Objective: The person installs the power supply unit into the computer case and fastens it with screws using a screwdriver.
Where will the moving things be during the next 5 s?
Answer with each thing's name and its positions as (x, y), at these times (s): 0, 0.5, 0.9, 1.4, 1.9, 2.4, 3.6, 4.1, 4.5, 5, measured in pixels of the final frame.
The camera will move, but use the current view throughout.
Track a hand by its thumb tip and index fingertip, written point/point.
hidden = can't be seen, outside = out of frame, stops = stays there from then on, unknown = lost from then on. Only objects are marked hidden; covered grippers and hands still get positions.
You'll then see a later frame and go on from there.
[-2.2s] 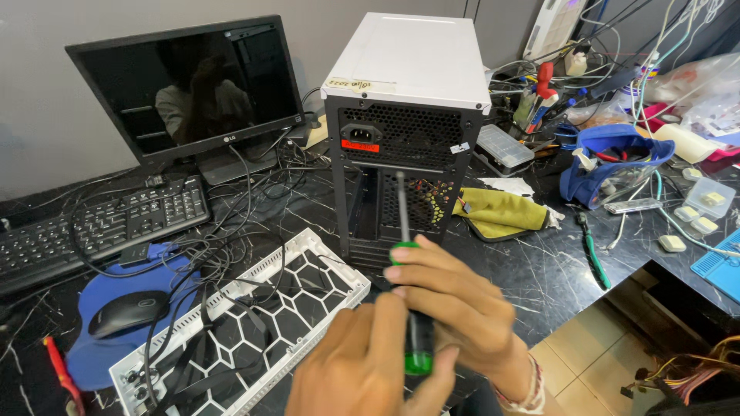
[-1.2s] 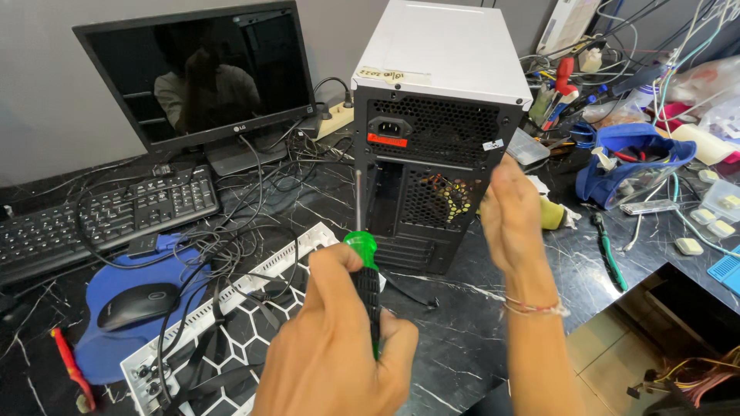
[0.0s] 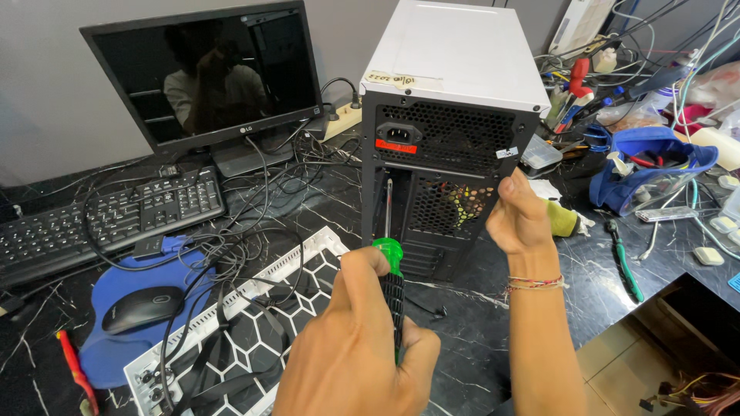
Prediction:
green and black screwdriver: (388, 272) (395, 268) (395, 268) (376, 256) (372, 254) (356, 250) (340, 238) (339, 238) (346, 239) (347, 247)
small metal screw: (390, 181) (399, 178) (400, 179) (376, 166) (376, 159) (377, 161) (372, 157) stops
left hand: (406, 334)/(383, 279) (408, 331)/(388, 278) (408, 334)/(389, 278) (394, 320)/(372, 264) (390, 318)/(368, 268) (399, 279)/(341, 255) (355, 248)/(320, 245) (359, 245)/(312, 239) (378, 259)/(333, 240) (371, 263)/(322, 266)
right hand: (502, 181)/(482, 154) (482, 190)/(486, 150) (481, 188)/(485, 148) (474, 190)/(519, 133) (478, 177)/(486, 153) (478, 179)/(487, 153) (489, 174)/(484, 133) (491, 175)/(487, 128) (491, 175)/(487, 126) (520, 214)/(546, 183)

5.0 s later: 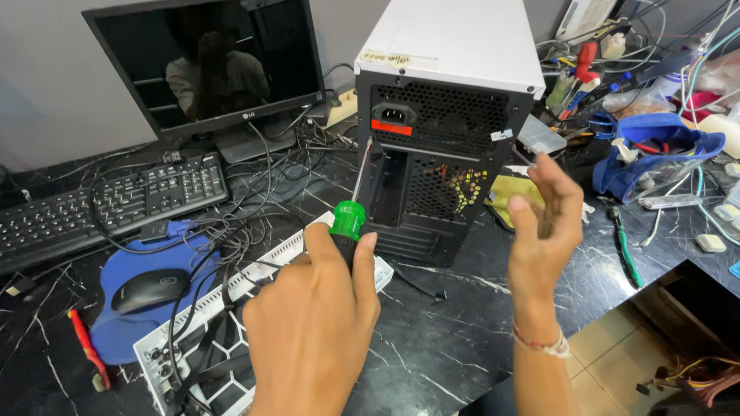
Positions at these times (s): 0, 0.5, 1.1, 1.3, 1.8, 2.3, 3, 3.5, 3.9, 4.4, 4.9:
green and black screwdriver: (346, 229) (348, 237) (345, 232) (340, 230) (348, 309) (381, 363) (351, 329) (324, 270) (300, 245) (311, 239) (346, 236)
small metal screw: hidden hidden hidden hidden hidden hidden hidden hidden (390, 115) (392, 133) (405, 129)
left hand: (369, 244)/(321, 248) (368, 251)/(319, 264) (361, 246)/(328, 252) (353, 241)/(318, 246) (336, 340)/(323, 335) (353, 377)/(356, 363) (331, 347)/(320, 336) (321, 298)/(299, 277) (304, 259)/(284, 224) (309, 258)/(296, 220) (350, 241)/(329, 225)
right hand: (517, 197)/(544, 166) (459, 272)/(456, 272) (394, 254)/(386, 253) (367, 205)/(344, 210) (366, 236)/(367, 258) (418, 320)/(421, 324) (417, 297)/(410, 300) (417, 190)/(412, 199) (396, 130)/(387, 136) (392, 119)/(397, 138) (415, 122)/(394, 125)

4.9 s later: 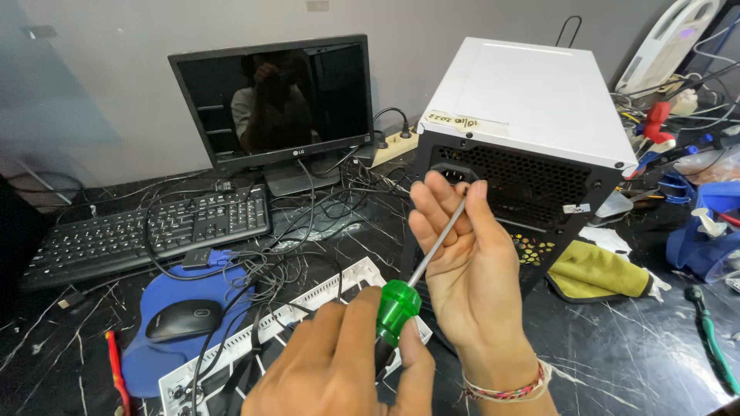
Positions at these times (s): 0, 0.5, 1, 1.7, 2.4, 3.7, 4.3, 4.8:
green and black screwdriver: (395, 309) (397, 309) (395, 290) (402, 277) (403, 292) (376, 280) (409, 291) (444, 319)
small metal screw: (467, 193) (471, 190) (458, 169) (471, 153) (479, 174) (451, 178) (502, 188) (552, 225)
left hand: (403, 320)/(380, 297) (403, 317)/(384, 290) (405, 297)/(379, 269) (404, 278)/(386, 262) (409, 294)/(387, 268) (389, 298)/(365, 267) (419, 309)/(397, 278) (454, 334)/(434, 302)
right hand: (479, 187)/(456, 189) (482, 190)/(461, 190) (466, 177)/(444, 170) (466, 178)/(419, 189) (552, 208)/(575, 184) (558, 208)/(580, 162) (575, 196)/(572, 171) (619, 242)/(593, 222)

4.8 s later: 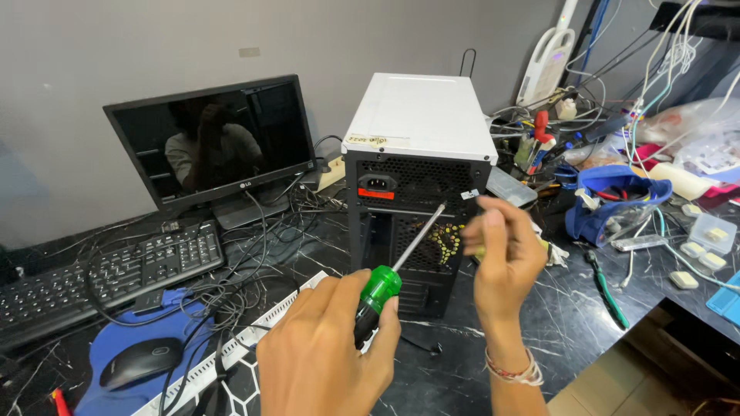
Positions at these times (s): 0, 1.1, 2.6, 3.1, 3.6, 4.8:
green and black screwdriver: (378, 290) (432, 261) (468, 259) (407, 272) (357, 297) (298, 291)
small metal screw: (443, 206) (486, 177) (500, 174) hidden hidden hidden
left hand: (387, 300)/(370, 279) (442, 267)/(421, 247) (486, 291)/(458, 258) (426, 280)/(392, 273) (371, 309)/(332, 301) (306, 304)/(279, 306)
right hand: (495, 213)/(479, 203) (501, 196)/(488, 218) (503, 199)/(487, 222) (501, 197)/(483, 215) (510, 193)/(491, 193) (388, 200)/(372, 220)

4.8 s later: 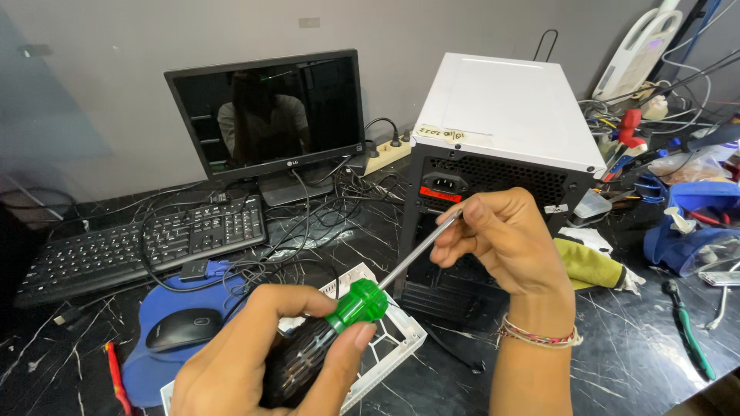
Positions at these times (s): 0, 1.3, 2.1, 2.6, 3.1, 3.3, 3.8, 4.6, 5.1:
green and black screwdriver: (357, 306) (351, 327) (356, 315) (357, 320) (372, 297) (378, 294) (380, 297) (395, 263) (396, 256)
small metal screw: (461, 210) hidden (466, 204) (463, 221) (471, 196) (473, 187) (445, 183) (456, 158) (461, 158)
left hand: (366, 322)/(335, 321) (366, 341)/(329, 338) (362, 327)/(334, 314) (363, 336)/(335, 318) (381, 305)/(352, 303) (391, 306)/(368, 305) (398, 309)/(373, 313) (414, 280)/(384, 281) (413, 269)/(386, 271)
right hand: (465, 205)/(439, 225) (452, 222)/(460, 273) (471, 185)/(439, 216) (461, 205)/(436, 228) (486, 172)/(441, 201) (496, 166)/(448, 189) (455, 178)/(426, 186) (446, 177)/(424, 148) (451, 175)/(429, 148)

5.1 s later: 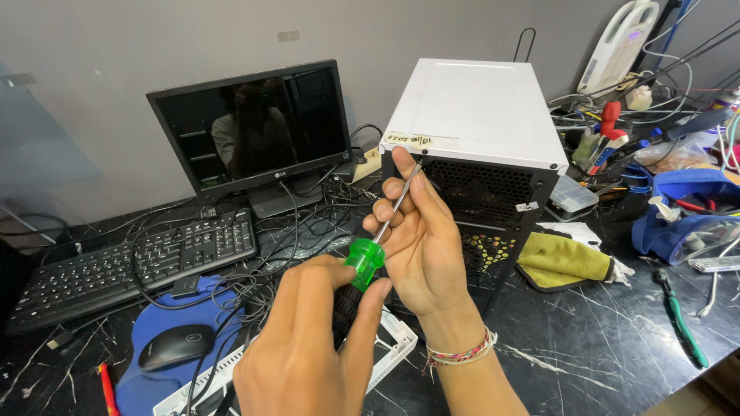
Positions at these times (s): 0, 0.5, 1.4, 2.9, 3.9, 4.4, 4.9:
green and black screwdriver: (363, 262) (359, 253) (374, 251) (380, 251) (357, 282) (349, 311) (369, 287)
left hand: (374, 274)/(347, 278) (378, 262)/(351, 267) (315, 314)/(390, 292) (407, 337)/(338, 282) (300, 364)/(363, 341) (379, 384)/(344, 339) (381, 349)/(345, 305)
right hand: (416, 179)/(395, 154) (406, 184)/(385, 165) (406, 188)/(393, 201) (409, 192)/(391, 191) (365, 225)/(353, 237) (343, 254)/(341, 274) (362, 235)/(370, 256)

